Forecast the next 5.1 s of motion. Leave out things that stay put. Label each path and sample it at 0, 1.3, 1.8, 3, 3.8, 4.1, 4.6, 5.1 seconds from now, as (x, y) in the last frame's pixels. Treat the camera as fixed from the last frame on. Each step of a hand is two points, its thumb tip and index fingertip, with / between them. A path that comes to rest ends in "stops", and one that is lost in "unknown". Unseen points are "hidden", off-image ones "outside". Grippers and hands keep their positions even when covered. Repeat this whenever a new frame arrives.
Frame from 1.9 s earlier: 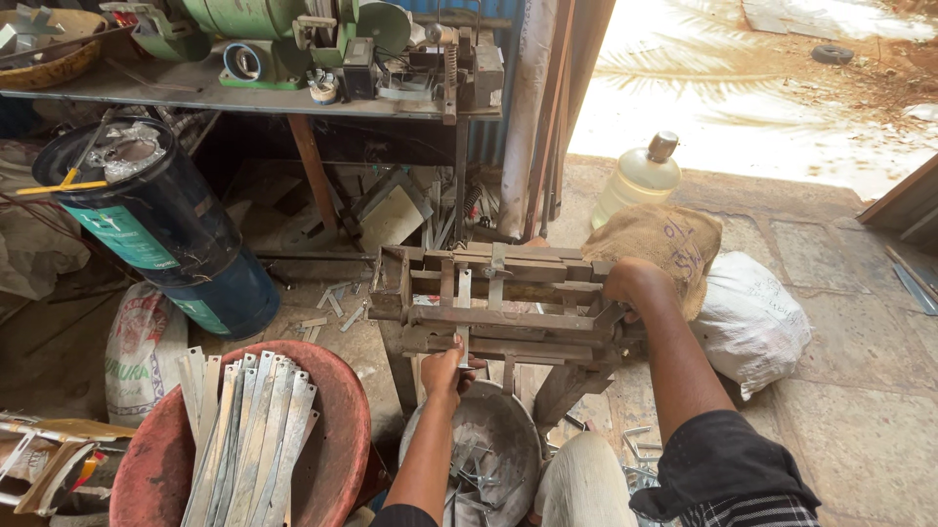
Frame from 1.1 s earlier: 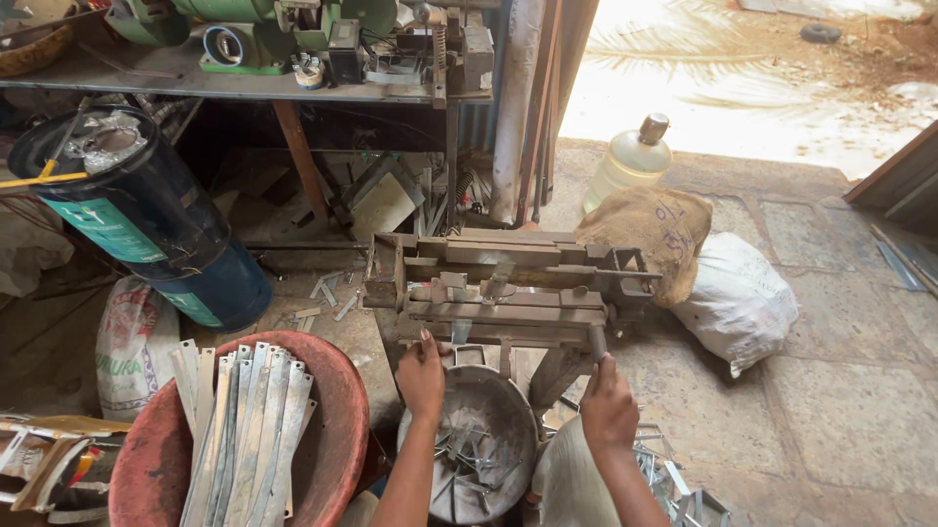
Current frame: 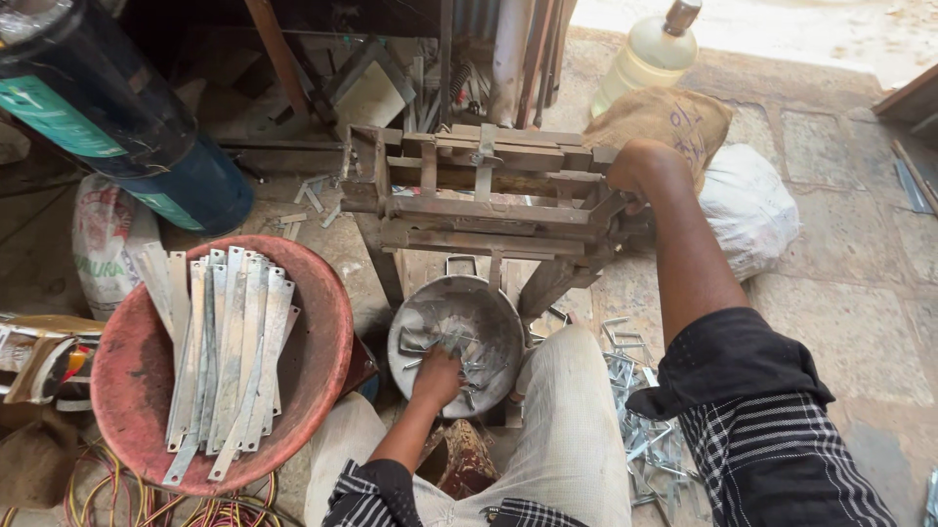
bending machine lever handle: (613, 203) (611, 213) (607, 208) (614, 227) (610, 215) stops
metal strip with holes: hidden (232, 359) (412, 320) (445, 246) (448, 247) (407, 308) (448, 250) (453, 238)
left hand: (464, 384)/(455, 369) (245, 376)/(230, 374) (414, 332)/(422, 328) (447, 250)/(458, 260) (459, 252)/(449, 243) (419, 319)/(427, 302) (441, 253)/(457, 270) (452, 268)/(458, 275)
right hand: (619, 183)/(621, 200) (618, 188)/(620, 202) (619, 186)/(620, 200) (595, 223)/(624, 217) (617, 193)/(619, 209) stops

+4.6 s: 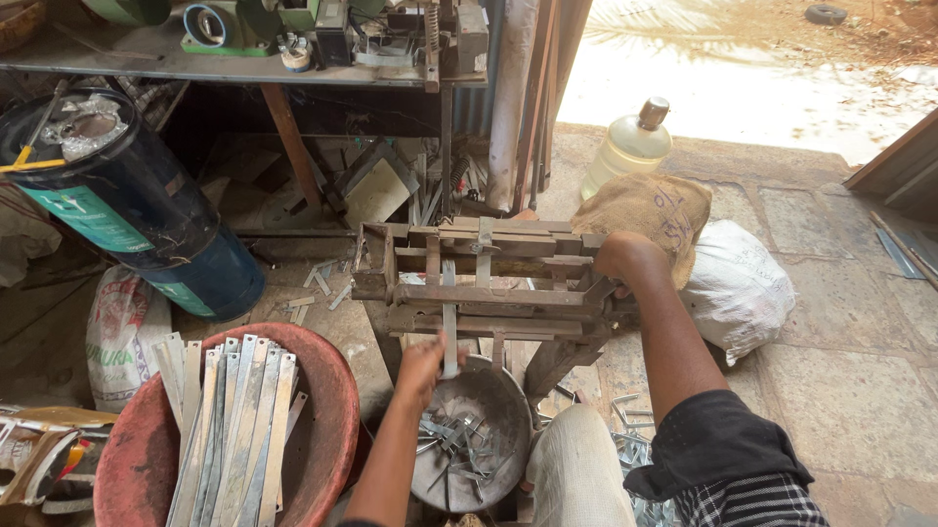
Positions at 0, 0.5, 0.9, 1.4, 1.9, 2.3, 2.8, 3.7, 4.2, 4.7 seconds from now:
bending machine lever handle: (599, 287) (595, 290) (596, 289) (604, 310) (606, 310) (601, 285) stops
metal strip with holes: (448, 328) (453, 317) (448, 298) (446, 294) (449, 302) (441, 319) (464, 406) hidden hidden hidden
metal strip with holes: hidden hidden hidden hidden hidden hidden hidden hidden (238, 423) (289, 384)
left hand: (442, 331)/(458, 347) (453, 345)/(459, 352) (450, 328)/(455, 338) (445, 328)/(452, 335) (431, 312)/(439, 310) (422, 339)/(431, 345) (449, 416)/(455, 423) (306, 407)/(274, 406) (258, 444)/(238, 442) (321, 406)/(327, 389)
right hand: (604, 268)/(609, 279) (602, 268)/(607, 281) (599, 268)/(605, 280) (599, 310)/(617, 295) (591, 313)/(612, 310) (606, 260)/(609, 271) stops

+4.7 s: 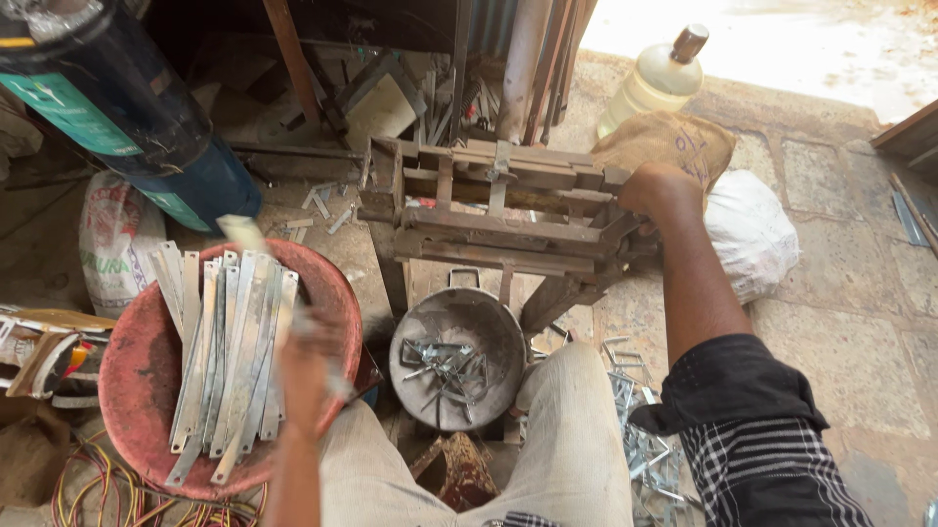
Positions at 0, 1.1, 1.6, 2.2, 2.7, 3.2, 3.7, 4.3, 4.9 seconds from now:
bending machine lever handle: (617, 227) (618, 230) (616, 231) (614, 265) (622, 232) (621, 234) (622, 234) (619, 236) (615, 276)
metal strip with holes: (289, 305) (457, 270) (457, 254) (455, 270) (449, 270) (447, 312) (462, 233) (460, 228) (464, 243)
left hand: (322, 329)/(328, 312) (458, 269)/(469, 283) (458, 259)/(469, 274) (419, 264)/(423, 246) (445, 301)/(444, 294) (437, 330)/(454, 334) (451, 255)/(466, 273) (451, 251)/(465, 269) (432, 252)/(440, 253)
right hand: (634, 200)/(637, 211) (630, 207)/(633, 218) (631, 209)/(635, 223) (611, 280)/(632, 272) (637, 207)/(636, 222) (636, 210)/(637, 221) (636, 211)/(633, 225) (634, 212)/(640, 219) (615, 291)/(629, 288)

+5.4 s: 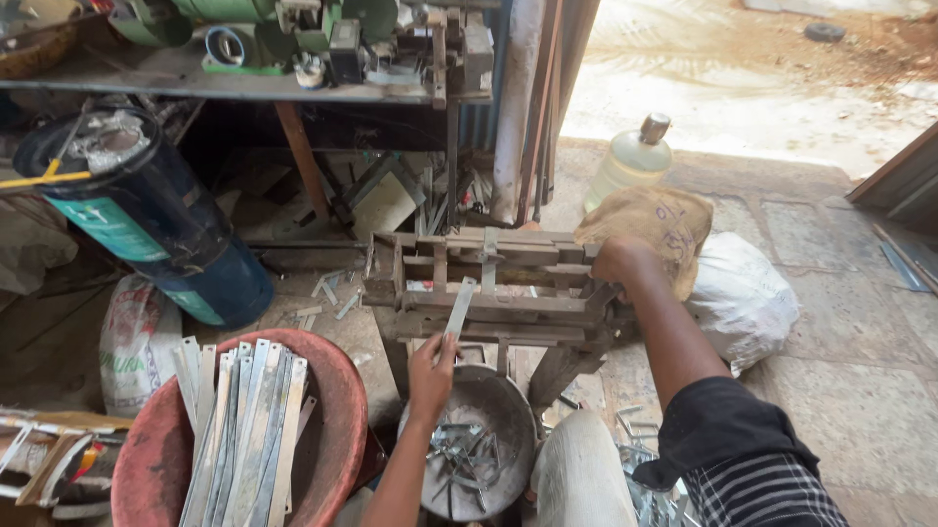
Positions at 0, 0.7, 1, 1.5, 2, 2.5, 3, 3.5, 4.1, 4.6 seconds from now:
bending machine lever handle: (601, 294) (597, 290) (593, 291) (592, 295) (595, 293) (593, 297) (594, 300) (593, 298) (594, 300) (592, 332)
metal strip with holes: (457, 313) (450, 424) hidden hidden hidden hidden hidden hidden hidden hidden
metal strip with holes: hidden hidden hidden (265, 433) (273, 420) (440, 386) (449, 327) (450, 325) (450, 325) (453, 345)
left hand: (451, 340)/(456, 356) (479, 461)/(473, 416) (400, 415)/(393, 403) (295, 455)/(266, 442) (277, 438)/(276, 439) (439, 400)/(451, 406) (450, 332)/(462, 344) (449, 329)/(461, 340) (450, 328)/(462, 338) (413, 345)/(416, 332)
right hand: (592, 270)/(610, 278) (598, 278)/(597, 282) (596, 281)/(600, 283) (594, 282)/(605, 283) (597, 281)/(605, 282) (597, 285)/(603, 288) (599, 286)/(604, 290) (599, 286)/(605, 290) (601, 286)/(605, 294) (588, 359)/(597, 330)

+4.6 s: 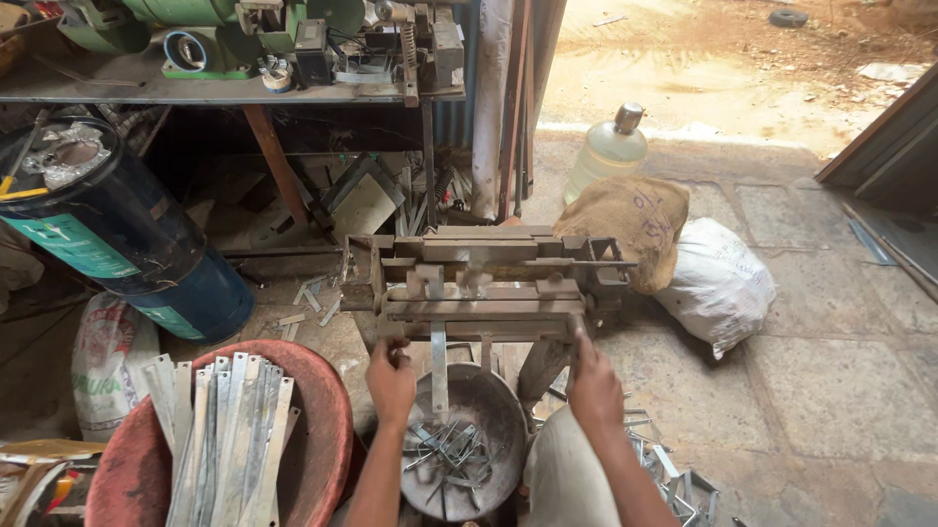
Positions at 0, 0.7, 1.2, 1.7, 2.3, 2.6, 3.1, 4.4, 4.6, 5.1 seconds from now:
bending machine lever handle: (577, 331) (578, 298) (577, 298) (577, 298) (578, 300) (578, 300) (576, 337) (578, 292) stops
metal strip with holes: (438, 351) (397, 369) (438, 362) (434, 323) (437, 307) (438, 305) (439, 323) (441, 430) hidden hidden
left hand: (398, 353)/(400, 340) (418, 394)/(420, 389) (443, 370)/(452, 377) (435, 347)/(443, 354) (441, 336)/(446, 345) (441, 334)/(446, 344) (409, 338)/(418, 348) (464, 455)/(451, 424) (386, 414)/(377, 407) (261, 470)/(247, 463)
right hand: (574, 358)/(582, 328) (579, 287)/(593, 294) (584, 286)/(590, 294) (582, 287)/(589, 295) (586, 288)/(592, 293) (585, 289)/(591, 295) (571, 368)/(580, 341) (584, 279)/(591, 283) stops

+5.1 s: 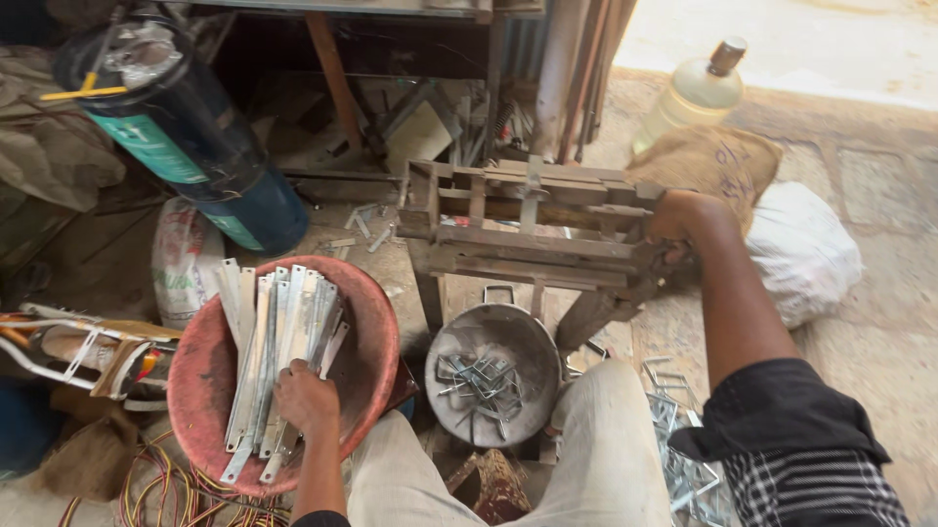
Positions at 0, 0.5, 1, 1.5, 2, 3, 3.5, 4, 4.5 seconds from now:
metal strip with holes: (298, 366) (375, 346) (486, 331) (489, 273) (487, 273) (489, 268) (486, 325) (486, 326) (486, 250)
left hand: (316, 377)/(304, 370) (388, 368)/(383, 349) (488, 336)/(488, 321) (486, 282)/(498, 289) (486, 282)/(496, 287) (496, 279)/(480, 268) (491, 342)/(497, 348) (491, 345)/(499, 351) (490, 271)/(492, 286)

